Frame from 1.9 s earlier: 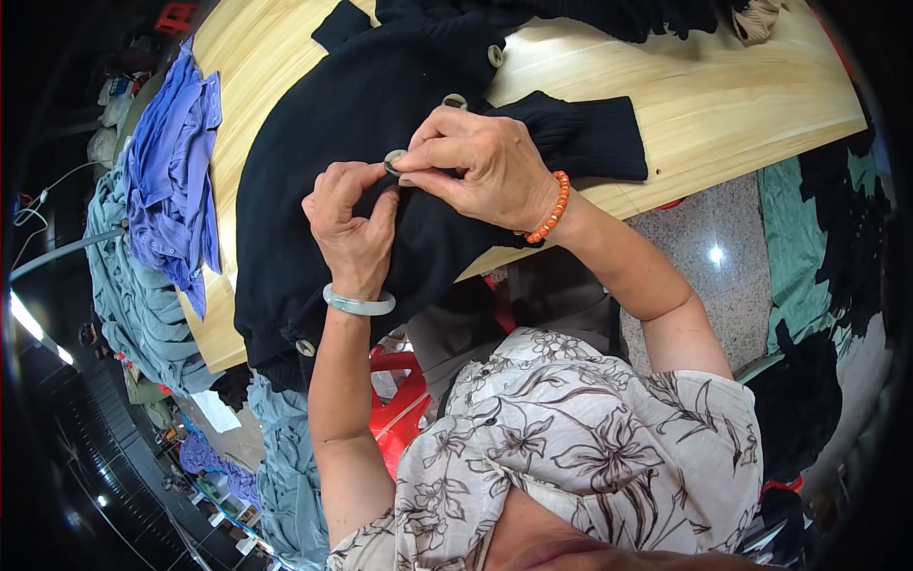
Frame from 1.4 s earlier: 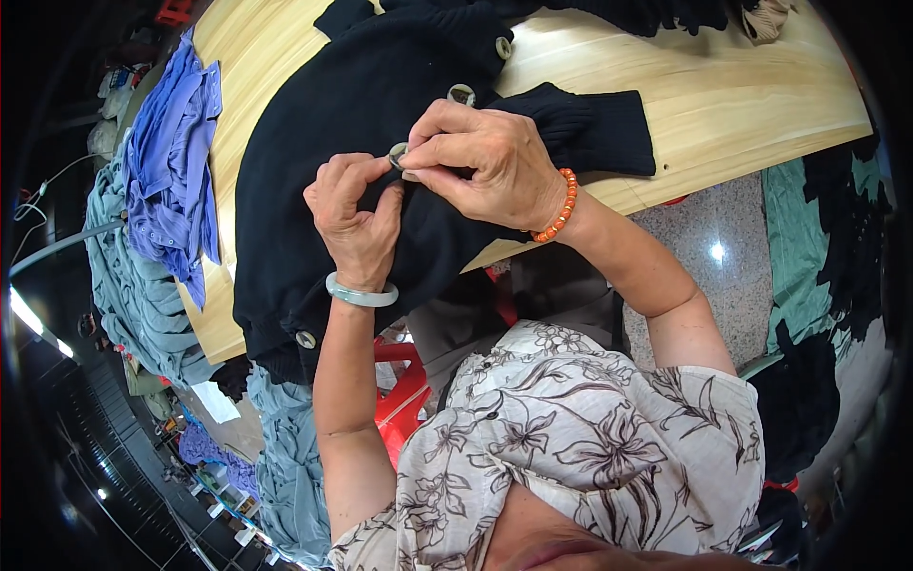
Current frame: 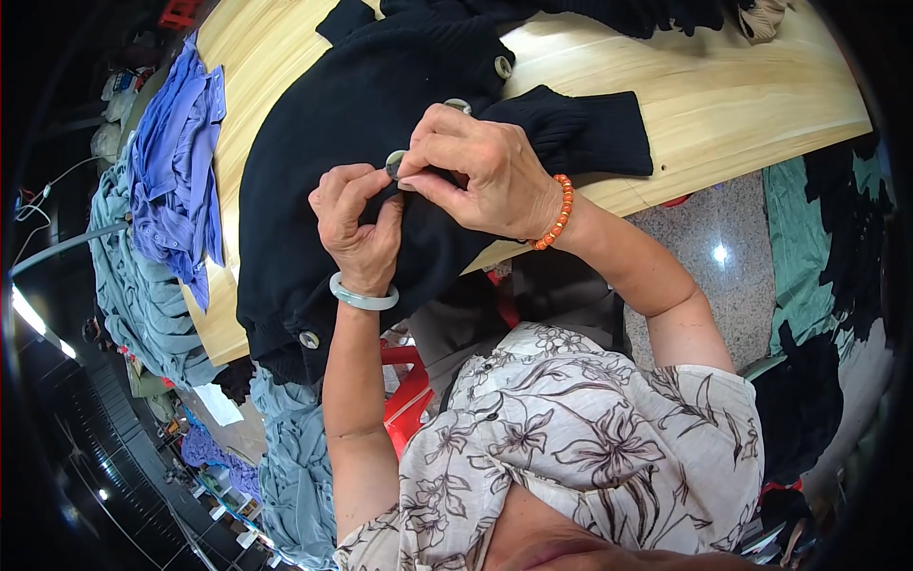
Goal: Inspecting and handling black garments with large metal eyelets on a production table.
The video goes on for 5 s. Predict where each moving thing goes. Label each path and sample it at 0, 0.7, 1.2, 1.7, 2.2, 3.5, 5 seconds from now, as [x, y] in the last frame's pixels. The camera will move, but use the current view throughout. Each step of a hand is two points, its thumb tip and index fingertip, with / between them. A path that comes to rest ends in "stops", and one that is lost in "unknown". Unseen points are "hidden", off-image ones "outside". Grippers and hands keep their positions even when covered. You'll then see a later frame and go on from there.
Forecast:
black knit cardigan with large buttons: [354, 148] [357, 146] [354, 141] [349, 142] [347, 144] [351, 190] [413, 131]
left hand: [398, 194]/[390, 178] [396, 190]/[382, 174] [389, 187]/[378, 172] [385, 184]/[374, 172] [387, 183]/[376, 170] [467, 83]/[460, 79] [417, 129]/[413, 128]
right hand: [414, 179]/[418, 168] [419, 154]/[428, 146] [414, 139]/[422, 136] [416, 152]/[389, 117] [417, 141]/[420, 139] [479, 49]/[468, 53] [649, 119]/[646, 112]

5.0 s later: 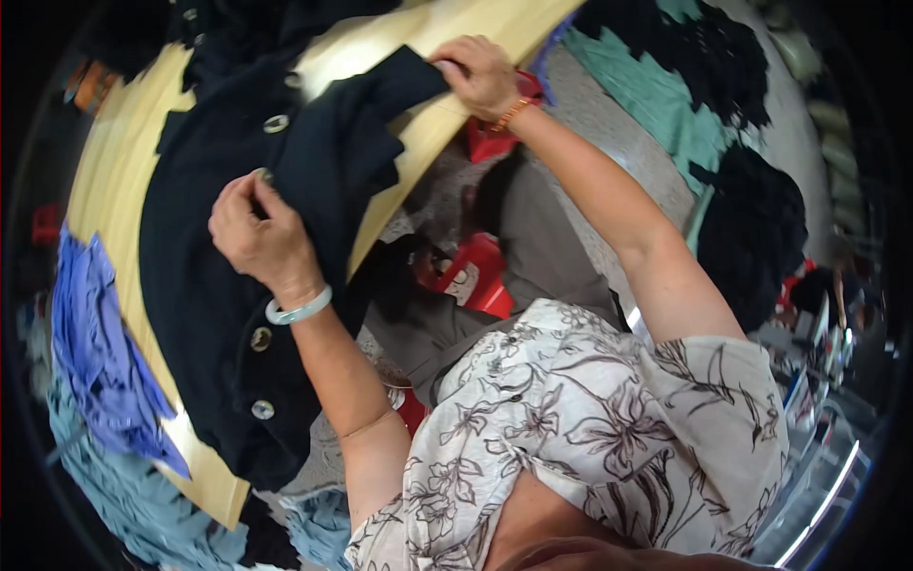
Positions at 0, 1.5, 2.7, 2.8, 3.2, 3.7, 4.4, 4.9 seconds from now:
black knit cardigan with large buttons: [257, 178] [185, 253] hidden hidden [167, 214] [254, 191] [207, 191] [206, 181]
small metal thread snips: hidden hidden hidden [464, 122] [487, 105] [575, 90] [259, 136] [254, 139]
left hand: [260, 175]/[256, 176] [180, 229]/[166, 223] [225, 93]/[215, 92] [220, 99]/[210, 100] [191, 175]/[182, 178] [219, 215]/[218, 213] [247, 177]/[248, 186] [251, 174]/[249, 181]
right hand: [438, 65]/[433, 63] [489, 143]/[484, 149] [451, 128]/[444, 138] [449, 128]/[443, 140] [471, 115]/[466, 122] [585, 101]/[571, 98] [306, 168]/[294, 141] [302, 163]/[300, 147]

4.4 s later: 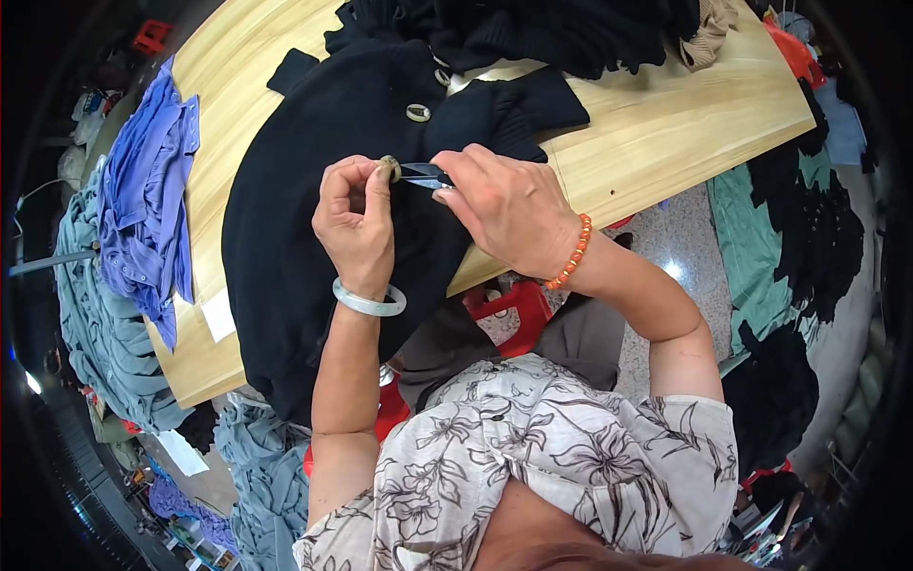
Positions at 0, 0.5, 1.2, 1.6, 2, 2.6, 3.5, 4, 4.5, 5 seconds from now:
black knit cardigan with large buttons: [342, 164] [346, 156] [353, 159] [342, 159] [350, 156] [346, 170] [335, 183] [294, 270] [287, 285] [288, 288]
small metal thread snips: [431, 176] [421, 170] [445, 159] [460, 57] [430, 90] [431, 81] [624, 105] [646, 130] stops
left hand: [384, 165]/[381, 173] [390, 165]/[385, 171] [428, 218]/[426, 225] [427, 178]/[410, 159] [391, 189]/[377, 169] [353, 208]/[344, 188] [355, 209]/[347, 187] [297, 382]/[273, 373] [310, 367]/[287, 355] [308, 373]/[286, 363]
right hand: [446, 198]/[447, 165] [443, 187]/[448, 171] [455, 175]/[459, 151] [437, 78]/[454, 81] [421, 131]/[413, 108] [409, 125]/[405, 125] [616, 109]/[621, 93] [549, 135]/[540, 120] [358, 307]/[342, 297] [403, 286]/[389, 280]

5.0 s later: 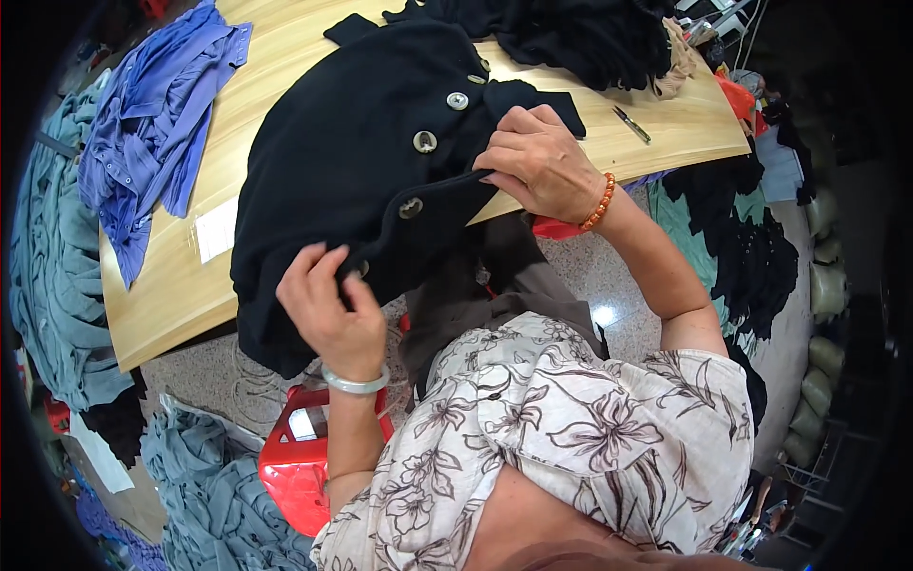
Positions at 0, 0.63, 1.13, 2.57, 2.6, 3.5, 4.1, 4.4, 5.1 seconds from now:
black knit cardigan with large buttons: [371, 164] [374, 144] [380, 129] [372, 141] [371, 140] [388, 124] [415, 122] [404, 128] [393, 140]
left hand: [357, 271]/[345, 243] [404, 178]/[391, 144] [400, 151]/[393, 148] [393, 167]/[398, 159] [392, 168]/[397, 159] [437, 138]/[429, 126] [466, 157]/[459, 153] [445, 177]/[454, 161] [437, 178]/[427, 169]
right hand: [491, 178]/[485, 166] [462, 199]/[458, 186] [435, 192]/[432, 177] [437, 166]/[420, 155] [435, 166]/[421, 157] [480, 166]/[481, 154] [475, 181]/[475, 147] [473, 181]/[461, 158] [497, 182]/[498, 171]

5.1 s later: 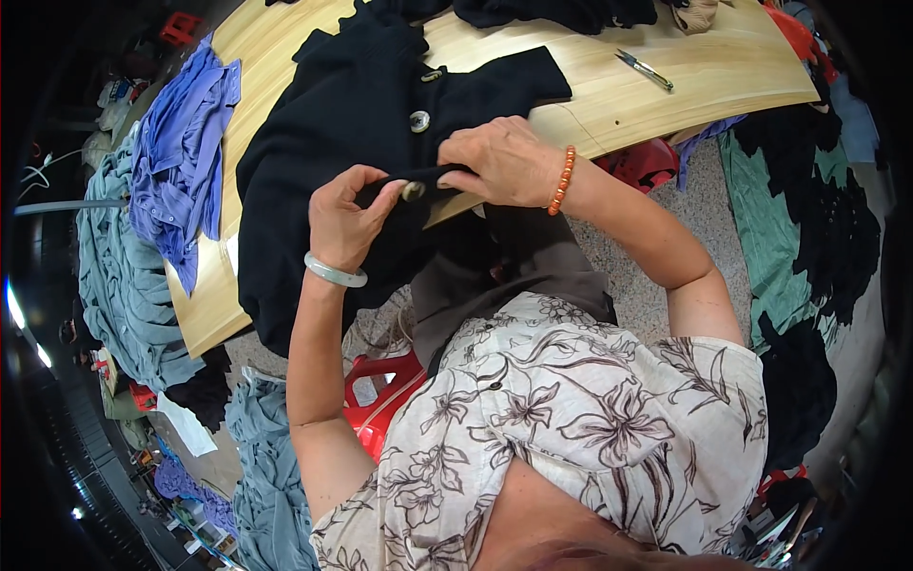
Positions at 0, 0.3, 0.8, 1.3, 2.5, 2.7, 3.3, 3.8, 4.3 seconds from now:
black knit cardigan with large buttons: [342, 157] [346, 145] [360, 137] [349, 143] [355, 150] [358, 146] [353, 158] [337, 184] [363, 159]
left hand: [391, 184]/[380, 177] [408, 144]/[412, 128] [425, 133]/[422, 130] [447, 146]/[446, 140] [453, 159]/[430, 149] [476, 101]/[467, 85] [528, 91]/[523, 93] [526, 109]/[516, 110] [474, 122]/[481, 114]
right hand: [450, 177]/[455, 163] [476, 158]/[472, 147] [451, 159]/[450, 144] [462, 166]/[449, 128] [508, 178]/[515, 160] [524, 161]/[529, 146] [541, 124]/[533, 96] [534, 120]/[515, 91] [531, 120]/[505, 106]

